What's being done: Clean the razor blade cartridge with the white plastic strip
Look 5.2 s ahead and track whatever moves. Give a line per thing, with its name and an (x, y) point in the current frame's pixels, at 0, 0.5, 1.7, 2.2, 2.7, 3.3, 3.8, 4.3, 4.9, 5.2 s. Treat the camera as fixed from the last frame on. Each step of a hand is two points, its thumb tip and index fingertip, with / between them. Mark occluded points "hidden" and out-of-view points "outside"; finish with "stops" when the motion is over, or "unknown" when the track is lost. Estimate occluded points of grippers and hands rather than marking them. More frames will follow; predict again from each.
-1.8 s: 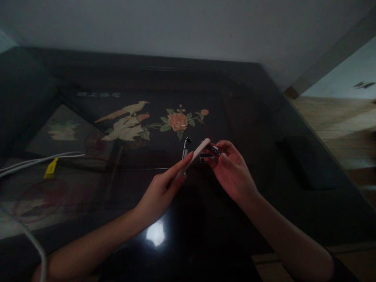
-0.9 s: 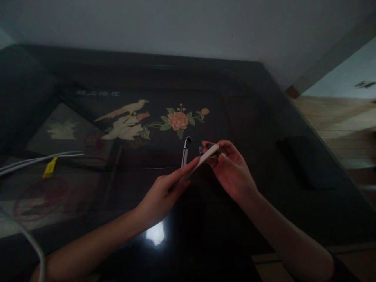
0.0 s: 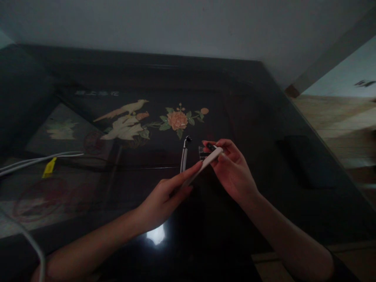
white plastic strip (thin cleaning brush): (201, 166) (198, 163) (199, 163) (194, 158) (202, 167) (194, 159) (197, 163) (199, 164) (197, 162) (202, 167)
razor blade cartridge: (211, 146) (212, 149) (213, 150) (215, 149) (212, 147) (215, 150) (216, 151) (211, 148) (217, 152) (211, 148)
left hand: (190, 188)/(199, 162) (188, 180)/(196, 158) (188, 182)/(197, 159) (185, 179)/(192, 155) (190, 190)/(200, 164) (186, 179)/(193, 155) (188, 184)/(196, 160) (188, 183)/(197, 159) (188, 182)/(194, 158) (190, 189)/(200, 163)

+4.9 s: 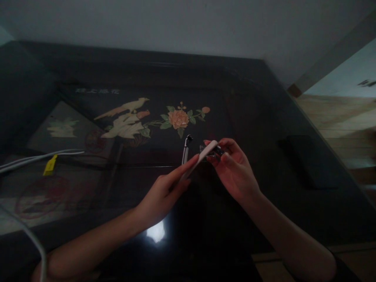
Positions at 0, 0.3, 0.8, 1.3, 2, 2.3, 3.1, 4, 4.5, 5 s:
razor blade cartridge: (218, 150) (212, 146) (217, 151) (217, 151) (212, 145) (216, 147) (212, 145) (213, 146) (211, 145) (215, 148)
left hand: (188, 181)/(195, 156) (191, 188)/(201, 161) (188, 180)/(197, 156) (189, 184)/(199, 158) (188, 181)/(197, 157) (186, 176)/(193, 153) (187, 180)/(197, 157) (190, 185)/(201, 161) (188, 179)/(198, 157) (187, 179)/(194, 156)

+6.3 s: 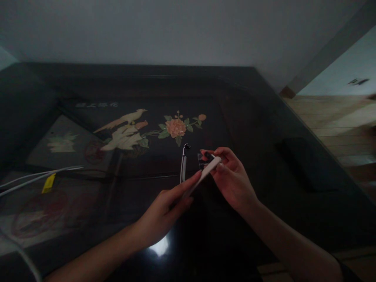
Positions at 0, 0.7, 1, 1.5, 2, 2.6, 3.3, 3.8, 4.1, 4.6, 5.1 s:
white plastic strip (thin cleaning brush): (201, 176) (192, 167) (193, 169) (197, 172) (194, 170) (196, 172) (200, 176) (193, 168) (194, 171) (198, 173) (192, 168)
left hand: (192, 199)/(199, 173) (186, 186)/(190, 163) (186, 189)/(189, 165) (189, 192)/(195, 169) (187, 191)/(192, 165) (189, 192)/(195, 167) (190, 197)/(200, 171) (186, 186)/(192, 162) (187, 190)/(193, 165) (189, 192)/(198, 167) (186, 186)/(191, 163)

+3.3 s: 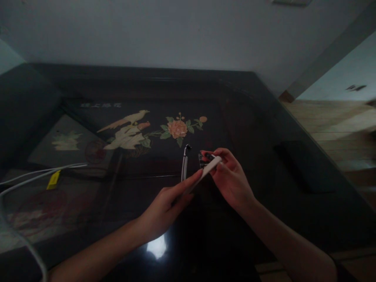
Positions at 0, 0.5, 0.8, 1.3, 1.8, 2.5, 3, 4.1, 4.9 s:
white plastic strip (thin cleaning brush): (201, 175) (193, 168) (195, 171) (199, 173) (193, 168) (196, 171) (184, 164) (165, 170) (168, 172)
left hand: (191, 195)/(201, 170) (187, 185)/(193, 162) (188, 188)/(194, 165) (190, 191)/(199, 167) (187, 185)/(192, 163) (189, 188)/(195, 166) (185, 177)/(182, 160) (170, 167)/(173, 168) (172, 170)/(173, 171)
right hand: (216, 163)/(219, 155) (216, 164)/(218, 155) (216, 164)/(219, 155) (216, 162)/(218, 156) (215, 163)/(217, 154) (215, 164)/(218, 155) (217, 156)/(218, 152) (218, 154)/(214, 152) (212, 157)/(209, 154)

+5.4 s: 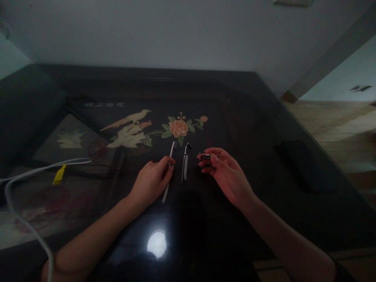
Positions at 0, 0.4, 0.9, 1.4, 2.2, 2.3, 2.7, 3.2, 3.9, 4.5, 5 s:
razor blade cartridge: (205, 157) (193, 171) (189, 175) (186, 179) (187, 179) (188, 177) (205, 155) stops
left hand: (172, 167)/(175, 166) (177, 174)/(182, 169) (187, 185)/(189, 183) (184, 182)/(186, 180) (184, 181)/(184, 178) (184, 179)/(185, 177) (180, 174)/(184, 173) (181, 176)/(187, 178) (183, 178)/(189, 180) stops
right hand: (210, 155)/(207, 153) (194, 175)/(194, 165) (183, 189)/(184, 177) (189, 174)/(187, 171) (188, 177)/(192, 179) (188, 176)/(192, 178) (210, 154)/(210, 157) (207, 152)/(207, 154) (209, 152)/(207, 151) stops

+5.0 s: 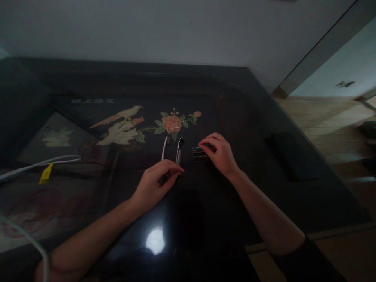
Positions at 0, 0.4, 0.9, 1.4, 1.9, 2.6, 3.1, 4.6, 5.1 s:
left hand: (176, 172)/(183, 173) (182, 161)/(191, 160) (195, 154)/(197, 153) (197, 152)/(196, 152) (197, 152)/(195, 152) (197, 153)/(194, 152) (197, 154)/(194, 152) (199, 155)/(197, 155) (204, 140)/(201, 143)
right hand: (200, 145)/(198, 146) (198, 158)/(196, 145) (198, 161)/(195, 147) (198, 161)/(195, 148) (197, 161)/(195, 148) (197, 161)/(195, 148) (197, 161)/(194, 148) (200, 154)/(198, 152) (204, 149)/(206, 148)

